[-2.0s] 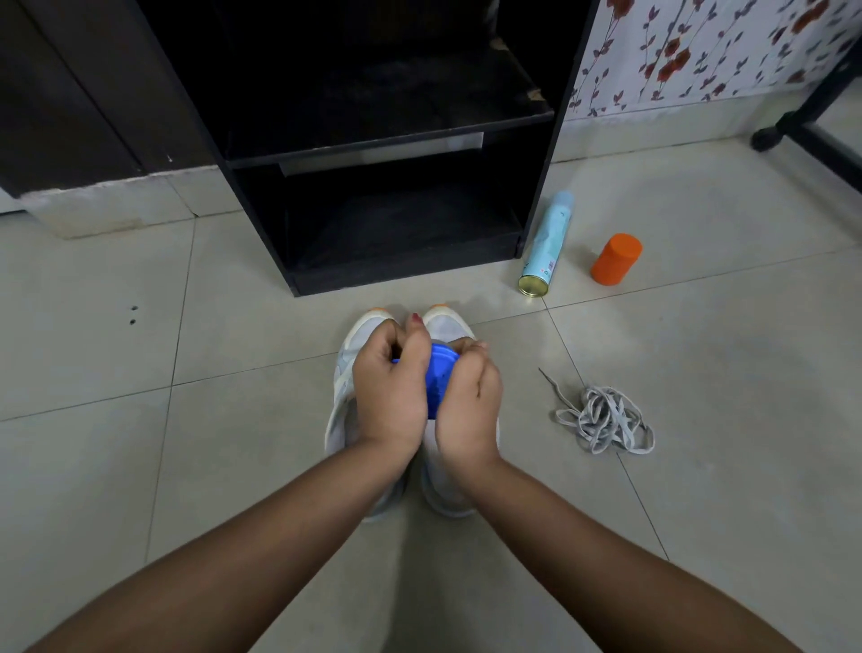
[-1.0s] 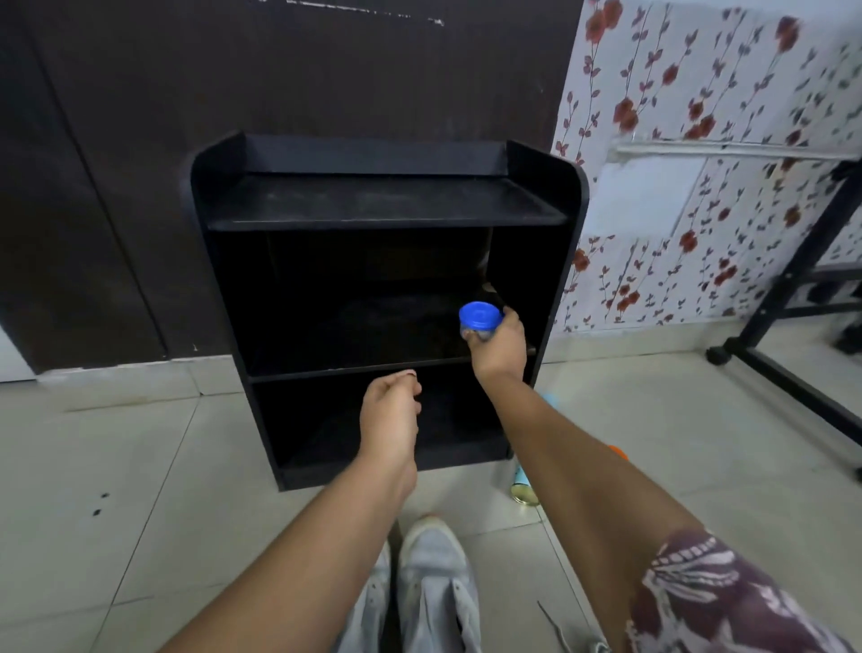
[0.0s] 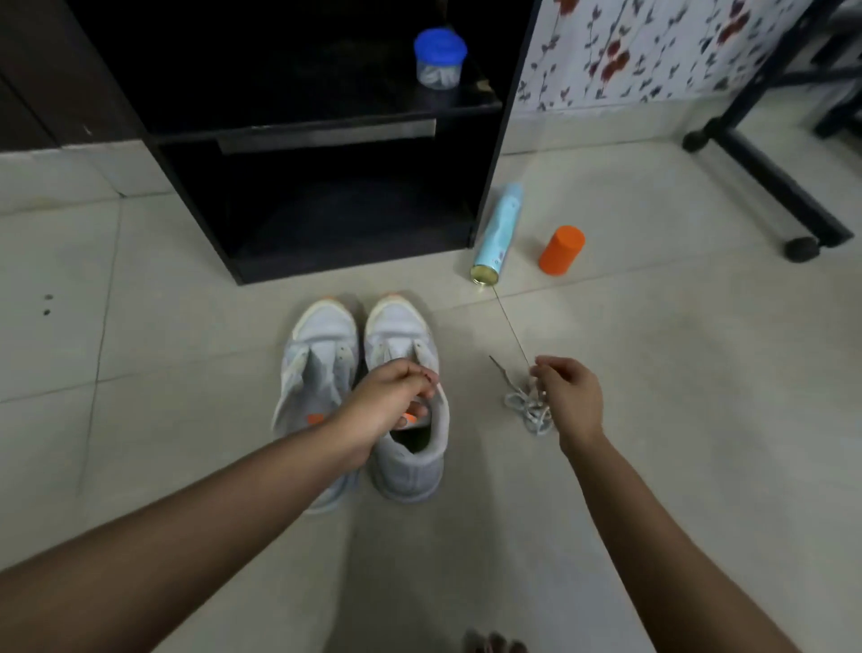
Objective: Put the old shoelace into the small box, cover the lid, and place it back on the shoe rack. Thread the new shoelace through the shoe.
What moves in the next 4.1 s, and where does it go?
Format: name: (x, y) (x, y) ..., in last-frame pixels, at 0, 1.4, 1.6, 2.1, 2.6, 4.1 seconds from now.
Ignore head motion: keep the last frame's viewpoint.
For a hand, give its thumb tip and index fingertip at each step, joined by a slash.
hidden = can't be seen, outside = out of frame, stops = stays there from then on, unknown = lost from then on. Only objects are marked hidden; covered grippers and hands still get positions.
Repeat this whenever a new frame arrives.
white shoelace: (531, 404) (414, 378) (422, 381) (436, 358) (404, 351) (423, 342)
white shoelace: (533, 412) (533, 412) (530, 433) (498, 422) stops
left hand: (424, 376)/(441, 379) (413, 305)/(428, 312) (364, 289)/(390, 330) (432, 331)/(442, 361) (324, 275)/(326, 313) (426, 342)/(437, 334)
right hand: (539, 370)/(532, 363) (463, 352)/(436, 385) (517, 360)/(520, 399) (477, 337)/(471, 344) (512, 354)/(515, 384) (450, 336)/(449, 322)

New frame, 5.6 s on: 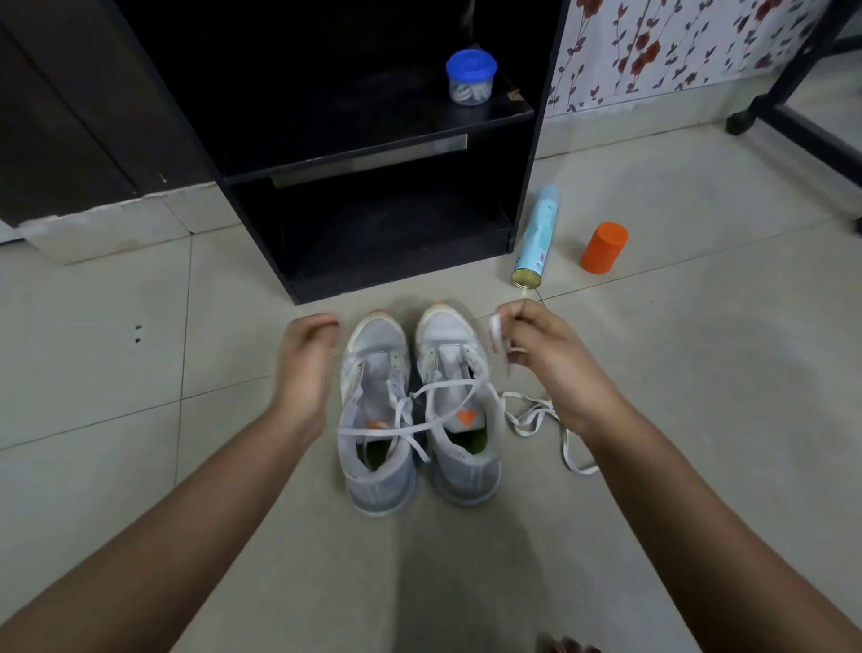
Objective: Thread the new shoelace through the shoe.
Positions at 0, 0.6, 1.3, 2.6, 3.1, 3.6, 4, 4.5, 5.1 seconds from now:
white shoelace: (431, 411) (410, 381) (387, 379) outside (420, 116) (443, 256) (413, 371) (509, 575) hidden
white shoelace: (545, 424) (578, 403) (664, 404) stops
left hand: (329, 324)/(338, 317) (363, 297)/(368, 335) (383, 316)/(401, 338) outside/(347, 14) (184, 48)/(221, 66) (370, 227)/(386, 225) (238, 354)/(258, 369) (356, 502)/(463, 376) unknown
right hand: (499, 324)/(492, 325) (532, 399)/(518, 397) (400, 402)/(400, 351) outside (588, 119)/(583, 103) (461, 209)/(453, 207) (565, 330)/(558, 334) (610, 591)/(551, 575) unknown

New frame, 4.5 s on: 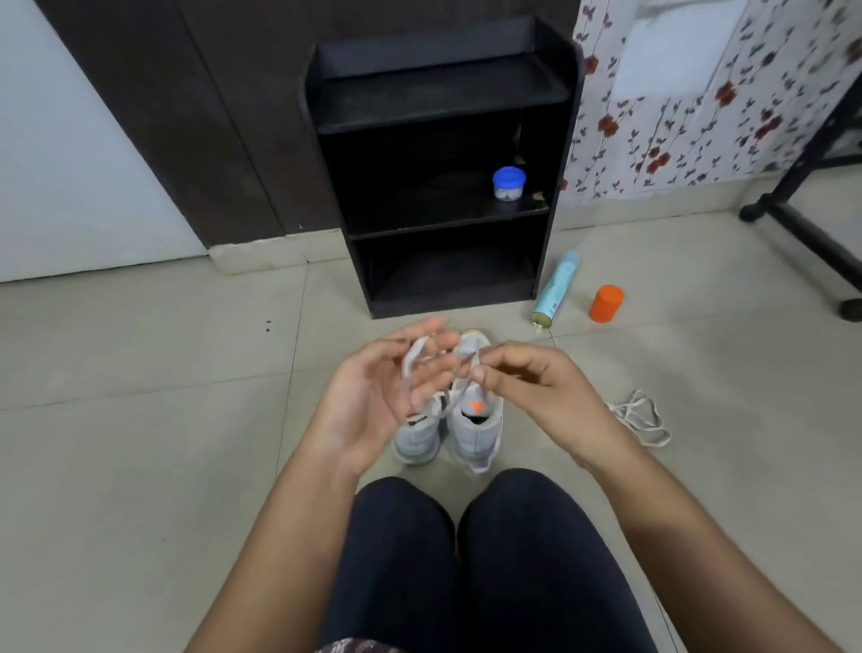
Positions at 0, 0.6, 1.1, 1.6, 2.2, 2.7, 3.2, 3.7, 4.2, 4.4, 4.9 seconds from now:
white shoelace: (451, 370) (464, 405) (448, 418) (443, 453) (440, 458) (439, 450) (462, 391) (446, 383) (453, 264) (456, 228) (420, 241)
left hand: (418, 347)/(448, 325) (455, 394)/(465, 418) (441, 404)/(461, 407) (444, 422)/(463, 405) (446, 416)/(462, 424) (438, 415)/(452, 420) (439, 381)/(448, 421) (405, 376)/(425, 386) (415, 274)/(428, 290) (446, 189)/(440, 179) (420, 159)/(441, 202)
right hand: (471, 370)/(461, 372) (474, 382)/(458, 366) (462, 397)/(458, 373) (459, 426)/(445, 408) (457, 415)/(456, 381) (444, 417)/(436, 382) (512, 353)/(509, 355) (544, 304)/(530, 309) (455, 150)/(434, 161) (432, 89)/(408, 99) (434, 133)/(403, 153)

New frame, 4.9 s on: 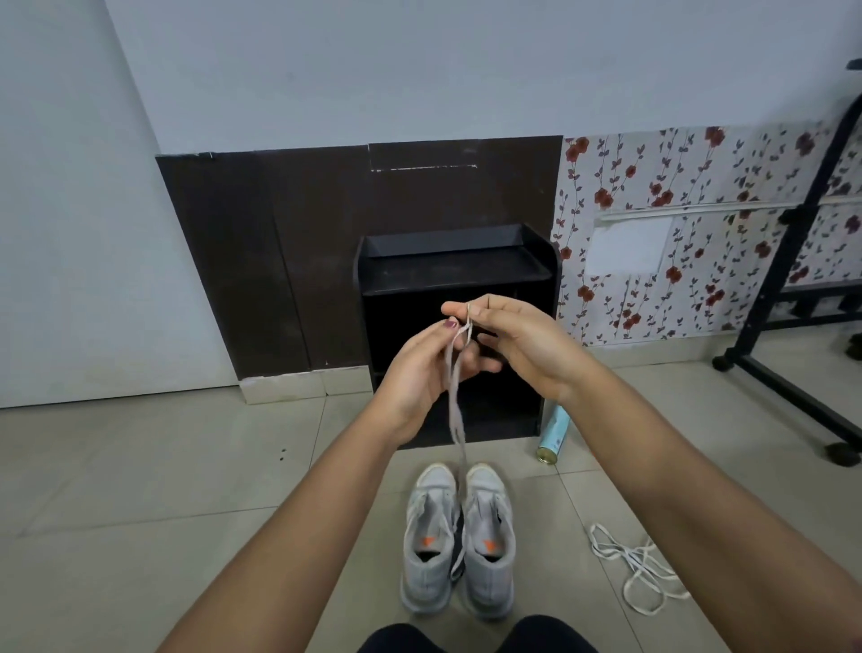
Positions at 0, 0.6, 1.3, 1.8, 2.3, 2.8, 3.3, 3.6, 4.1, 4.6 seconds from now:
white sneaker: (430, 537) (430, 537) (430, 537) (430, 537) (437, 508) (449, 528) (464, 568) stops
white sneaker: (488, 540) (488, 540) (488, 540) (488, 540) (507, 529) (580, 519) (582, 535) stops
white shoelace: (457, 377) (433, 425) (460, 456) (483, 557) (463, 607) (480, 614) (487, 632) stops
left hand: (458, 324)/(473, 352) (404, 397)/(393, 421) (412, 438)/(398, 458) (432, 508)/(422, 531) (444, 547)/(441, 535) (435, 600)/(441, 579) (450, 548)/(453, 542) (467, 548)/(466, 550) (473, 553)/(477, 549) (454, 566)/(452, 566)
right hand: (468, 309)/(447, 320) (559, 445)/(558, 435) (506, 459)/(530, 478) (519, 554)/(537, 598) (533, 538)/(544, 562) (546, 544)/(549, 544) (498, 559)/(511, 538) (499, 558)/(502, 530) (489, 553)/(508, 542) (479, 542)/(477, 536)

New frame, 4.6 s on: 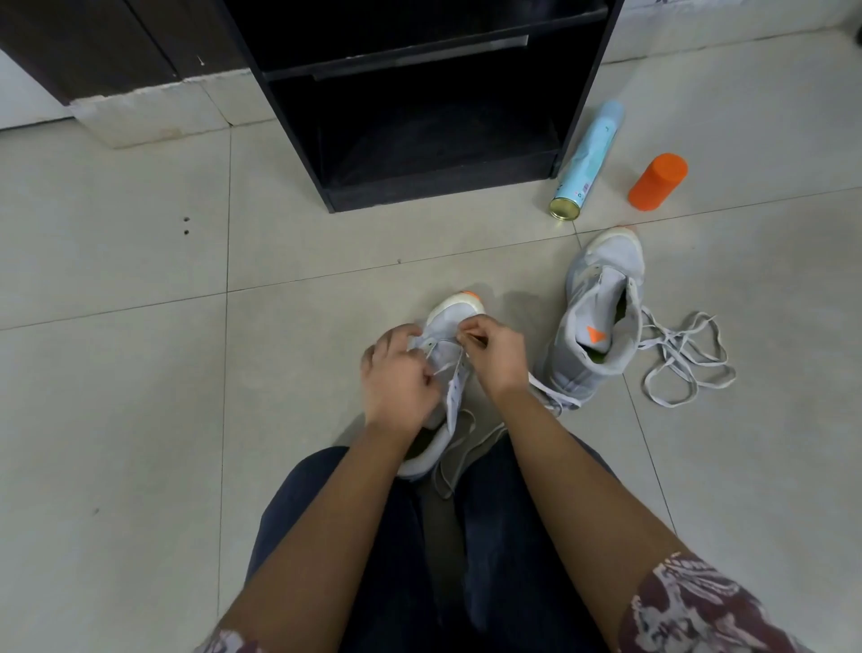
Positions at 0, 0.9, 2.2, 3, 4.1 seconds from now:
white sneaker: (442, 381) (437, 391) (410, 386) (411, 376) (421, 380)
white shoelace: (469, 438) (472, 433) (430, 248) (435, 250) (443, 258)
left hand: (430, 374)/(428, 372) (413, 350)/(417, 344) (383, 375)/(399, 357) (387, 373)/(400, 360) (393, 283)/(392, 300)
right hand: (463, 340)/(460, 332) (435, 332)/(424, 337) (407, 380)/(399, 376) (411, 366)/(422, 354) (423, 366)/(418, 381)

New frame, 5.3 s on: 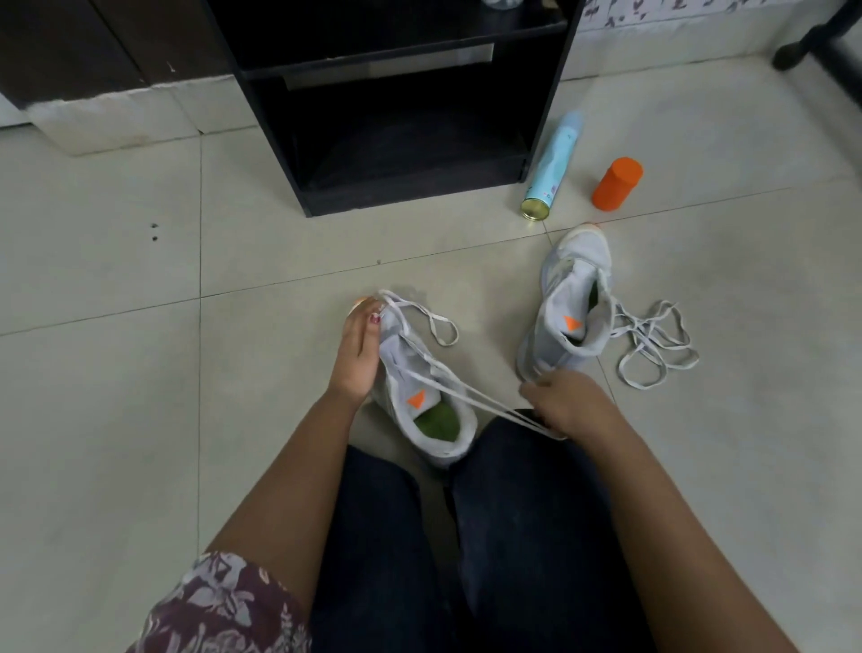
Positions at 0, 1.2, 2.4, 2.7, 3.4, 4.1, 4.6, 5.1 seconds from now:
white sneaker: (418, 384) (412, 384) (392, 361) (391, 366) (401, 376) (407, 381) (422, 393) (431, 459)
white shoelace: (451, 384) (430, 381) (481, 387) (473, 387) (455, 386) (425, 401) (450, 383) (415, 235)
left hand: (374, 319)/(384, 307) (373, 327)/(381, 317) (349, 275)/(361, 266) (326, 299)/(352, 293) (374, 315)/(374, 305) (385, 359)/(396, 345) (414, 332)/(428, 343) (343, 178)/(351, 212)
right hand: (521, 385)/(534, 412) (478, 392)/(498, 417) (421, 375)/(415, 364) (407, 375)/(410, 360) (425, 420)/(432, 402) (421, 364)/(423, 357) (452, 370)/(445, 391) (446, 163)/(447, 236)

